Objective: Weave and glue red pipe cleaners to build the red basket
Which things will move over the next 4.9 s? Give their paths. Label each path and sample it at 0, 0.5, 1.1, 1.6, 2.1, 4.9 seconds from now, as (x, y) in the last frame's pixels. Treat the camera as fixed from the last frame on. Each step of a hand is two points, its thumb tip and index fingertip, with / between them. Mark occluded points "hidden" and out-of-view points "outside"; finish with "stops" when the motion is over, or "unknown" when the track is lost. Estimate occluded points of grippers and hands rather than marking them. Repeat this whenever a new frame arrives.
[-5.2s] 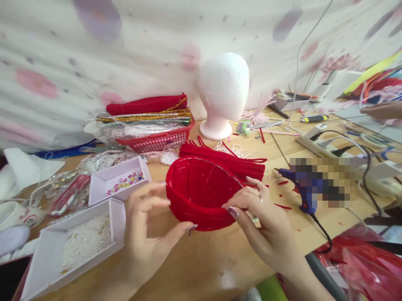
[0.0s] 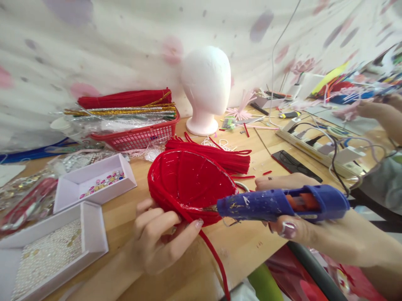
blue hot glue gun: hidden (293, 208) (296, 206) (301, 205) (297, 204) (280, 166)
red pipe cleaner: (209, 242) (208, 244) (208, 242) (206, 243) (207, 244) (205, 227)
left hand: (185, 214)/(197, 223) (179, 215)/(195, 223) (180, 214)/(189, 223) (184, 212)/(182, 227) (184, 209)/(177, 228) (172, 215)/(174, 230)

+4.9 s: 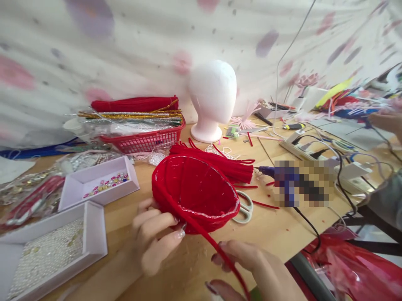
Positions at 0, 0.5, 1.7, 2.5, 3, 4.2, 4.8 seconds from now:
red pipe cleaner basket: (195, 192) (194, 195) (193, 194) (189, 190) (190, 188) (186, 208) (185, 205)
red pipe cleaner: (206, 236) (197, 212) (198, 210) (193, 192) (192, 191) (194, 191) (191, 190)
left hand: (174, 221)/(175, 237) (175, 224)/(184, 231) (170, 217)/(173, 228) (164, 201)/(171, 211) (159, 198)/(170, 201) (172, 200)/(174, 181) (161, 183)/(163, 159)
right hand: outside/(217, 240) (272, 221)/(232, 213) (256, 208)/(239, 216) (240, 190)/(229, 194) (237, 191)/(223, 192) stops

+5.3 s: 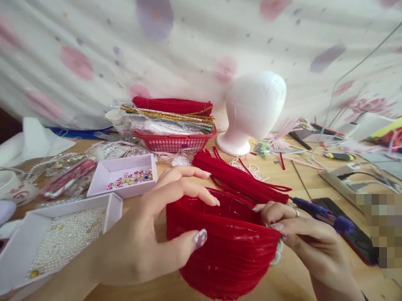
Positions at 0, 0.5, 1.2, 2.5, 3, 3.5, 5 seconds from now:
red pipe cleaner basket: (223, 242) (226, 243) (226, 240) (227, 244) (226, 244) (215, 231) hidden
red pipe cleaner: (231, 222) (236, 227) (238, 228) (237, 232) (230, 233) hidden hidden
left hand: (202, 231)/(214, 205) (216, 234)/(228, 221) (219, 233)/(229, 220) (223, 245)/(229, 230) (207, 233)/(226, 212) (194, 242)/(204, 235) unknown
right hand: (284, 236)/(275, 232) (284, 237)/(274, 234) (284, 236)/(275, 233) (280, 242)/(271, 237) (279, 242)/(269, 243) (253, 233)/(253, 227) (288, 243)/(276, 239)

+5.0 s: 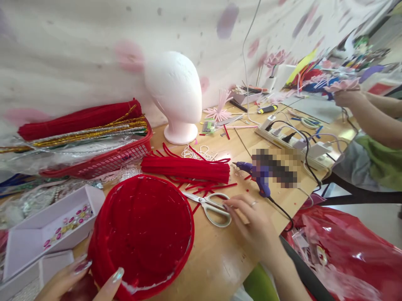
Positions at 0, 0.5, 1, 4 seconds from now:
red pipe cleaner basket: hidden (105, 250) (122, 258) (125, 256)
right hand: (229, 207)/(222, 207) (154, 285)/(149, 267) (200, 186)/(201, 191) (207, 161)/(205, 162)

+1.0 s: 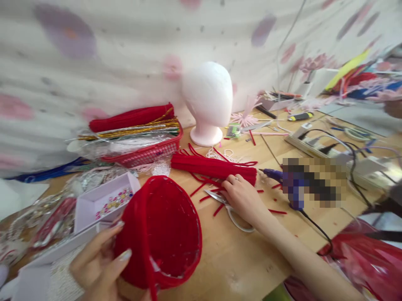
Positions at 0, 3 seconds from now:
left hand: (139, 256)/(138, 245) (162, 256)/(176, 242)
right hand: (224, 187)/(224, 192) (239, 162)/(236, 162)

